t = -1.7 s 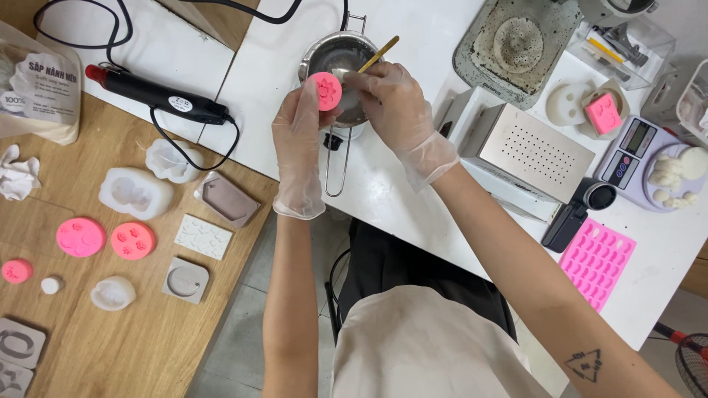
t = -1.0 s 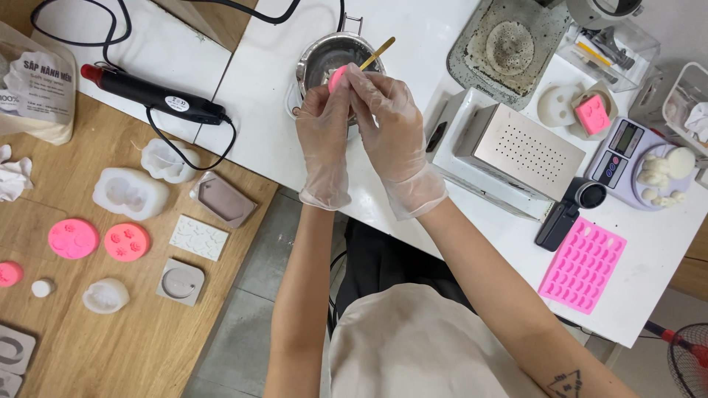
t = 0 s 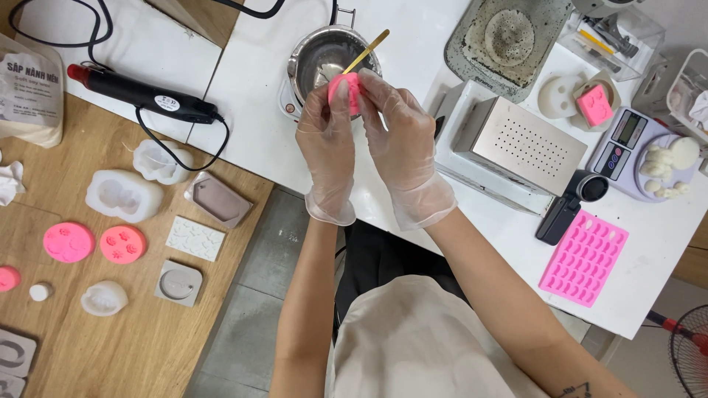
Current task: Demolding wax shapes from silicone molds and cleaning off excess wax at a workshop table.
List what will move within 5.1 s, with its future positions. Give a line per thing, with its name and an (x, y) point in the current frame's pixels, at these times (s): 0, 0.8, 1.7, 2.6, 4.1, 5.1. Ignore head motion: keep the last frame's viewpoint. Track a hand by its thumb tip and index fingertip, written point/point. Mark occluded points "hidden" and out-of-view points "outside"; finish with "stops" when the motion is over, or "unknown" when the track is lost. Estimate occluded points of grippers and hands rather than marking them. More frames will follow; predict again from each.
small round pink silicone mold: (345, 94) (353, 101) (359, 108) (336, 100) (337, 84) (348, 83)
left hand: (347, 89)/(349, 86) (359, 94)/(357, 92) (371, 101)/(367, 101) (345, 88)/(338, 99) (322, 77)/(334, 85) (349, 79)/(351, 85)
right hand: (360, 104)/(364, 75) (367, 105)/(366, 96) (378, 112)/(374, 100) (347, 109)/(355, 100) (352, 90)/(348, 67) (366, 102)/(361, 67)

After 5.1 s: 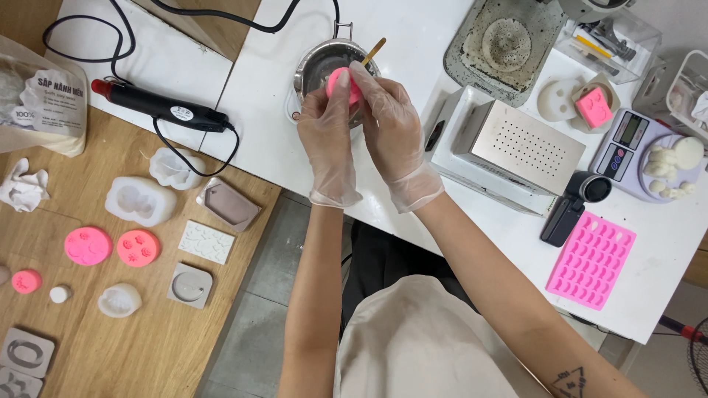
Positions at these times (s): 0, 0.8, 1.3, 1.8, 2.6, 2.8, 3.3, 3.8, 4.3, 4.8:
small round pink silicone mold: (343, 85) (347, 93) (359, 91) (357, 89) (353, 87) (351, 92) (360, 92) (369, 94) (357, 100) (335, 84)
left hand: (343, 81)/(347, 88) (353, 92)/(348, 89) (363, 89)/(363, 86) (364, 88)/(358, 85) (355, 89)/(355, 84) (351, 89)/(358, 94) (352, 86)/(364, 90) (348, 80)/(368, 88) (341, 68)/(350, 93) (342, 76)/(342, 84)
right hand: (361, 103)/(354, 69) (362, 93)/(355, 77) (376, 94)/(376, 79) (372, 102)/(373, 89) (366, 95)/(367, 74) (365, 100)/(363, 74) (367, 74)/(363, 95) (387, 70)/(368, 99) (369, 75)/(376, 116) (337, 59)/(344, 80)

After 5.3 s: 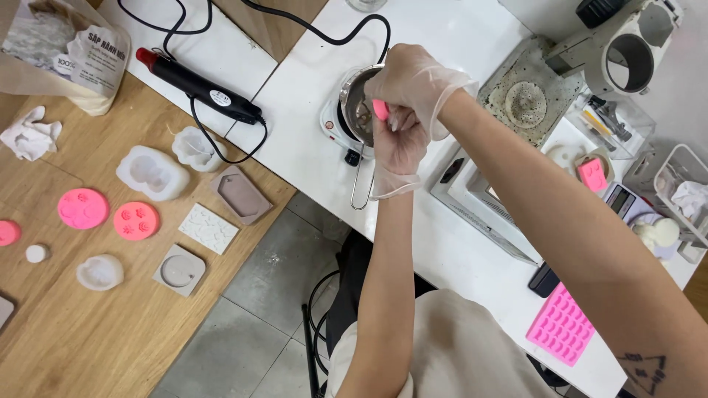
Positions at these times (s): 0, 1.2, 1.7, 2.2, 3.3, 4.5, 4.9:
small round pink silicone mold: (381, 108) (495, 174) (581, 259) (456, 154) (414, 122) (424, 159) (492, 213)
left hand: (382, 101)/(385, 114) (490, 151)/(491, 183) (585, 254)/(561, 256) (458, 138)/(444, 169) (422, 113)/(408, 127) (431, 154)/(431, 174) (517, 216)/(503, 213)
right hand: (380, 89)/(392, 98) (518, 172)/(495, 168) (591, 259)/(614, 259) (466, 166)/(472, 151) (412, 123)/(416, 110) (426, 159)/(430, 141) (488, 213)/(501, 196)

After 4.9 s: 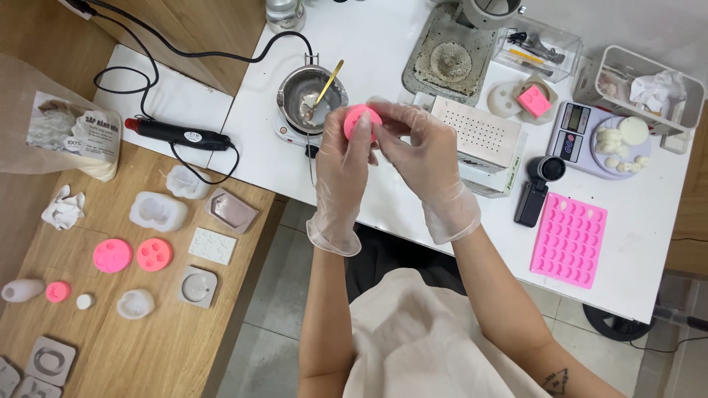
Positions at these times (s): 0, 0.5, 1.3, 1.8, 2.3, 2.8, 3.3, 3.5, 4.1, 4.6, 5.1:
small round pink silicone mold: (362, 124) (391, 157) (417, 176) (393, 169) (393, 158) (392, 151) (395, 155) (401, 156) (400, 160) (396, 159) (397, 165)
left hand: (364, 112)/(368, 120) (399, 134)/(397, 168) (430, 157)/(424, 177) (402, 153)/(399, 175) (400, 141)/(398, 160) (393, 132)/(395, 152) (404, 136)/(405, 158) (411, 138)/(410, 160) (411, 144)/(408, 164) (405, 140)/(406, 164) (404, 145)/(406, 164)
right hand: (369, 129)/(370, 110) (410, 163)/(415, 157) (439, 179)/(444, 177) (413, 173)/(417, 166) (408, 162)/(421, 145) (409, 167)/(409, 160) (404, 161)/(420, 147) (407, 157)/(425, 144) (408, 162)/(424, 149) (400, 154)/(415, 149) (415, 169)/(423, 160)

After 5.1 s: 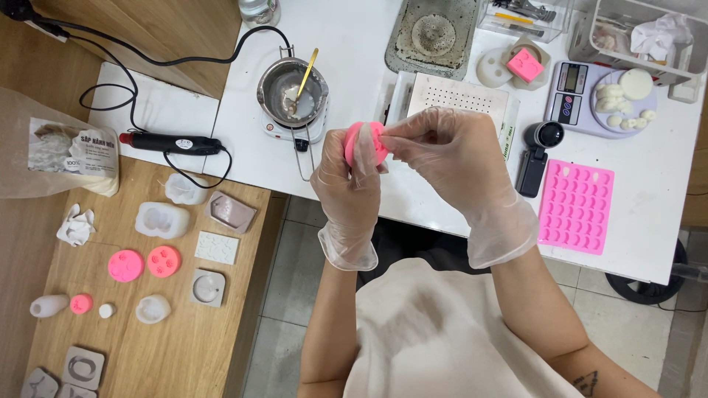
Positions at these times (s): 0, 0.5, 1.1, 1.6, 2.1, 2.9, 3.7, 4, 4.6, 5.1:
small round pink silicone mold: (365, 145) (364, 146) (363, 146) (355, 146) (357, 147) (320, 131) (271, 63) (247, 59) (255, 78) (252, 74)
left hand: (366, 124)/(373, 143) (363, 126)/(371, 142) (363, 125)/(371, 147) (352, 127)/(363, 144) (356, 128)/(362, 151) (323, 111)/(324, 132) (280, 53)/(272, 74) (255, 49)/(253, 66) (253, 65)/(260, 81) (244, 60)/(260, 73)
right hand: (386, 147)/(393, 137) (383, 150)/(392, 137) (379, 151)/(386, 138) (374, 147)/(378, 136) (377, 150)/(379, 137) (339, 134)/(335, 124) (295, 84)/(302, 76) (302, 88)/(301, 82) (314, 94)/(312, 87) (311, 88)/(305, 78)

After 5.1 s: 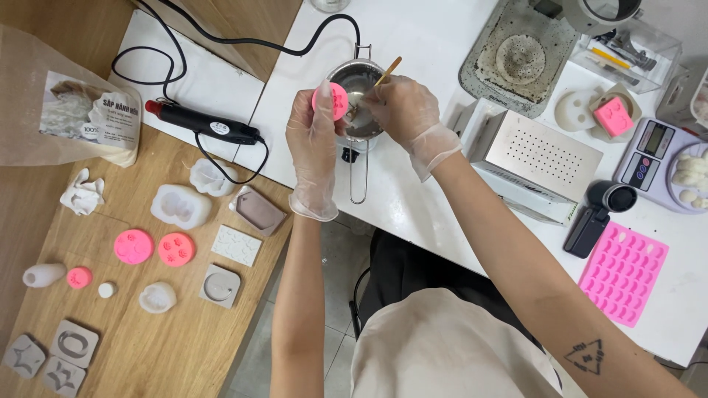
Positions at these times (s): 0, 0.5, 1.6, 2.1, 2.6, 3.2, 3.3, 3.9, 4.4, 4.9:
small round pink silicone mold: (330, 102) (351, 114) (381, 120) (378, 131) (348, 98) (364, 92) (375, 105) (472, 216) (570, 302) (558, 295)
left hand: (325, 85)/(337, 100) (347, 95)/(359, 114) (352, 123)/(378, 125) (370, 129)/(386, 126) (310, 87)/(337, 87) (331, 86)/(351, 87) (350, 99)/(365, 106) (465, 201)/(456, 239) (567, 284)/(545, 316) (598, 295)/(558, 314)
right hand: (373, 109)/(368, 96) (366, 106)/(361, 109) (397, 119)/(393, 129) (383, 130)/(385, 108) (355, 116)/(358, 100) (371, 94)/(374, 81) (383, 105)/(382, 86) (480, 211)/(464, 177) (574, 301)/(562, 262) (556, 287)/(565, 273)

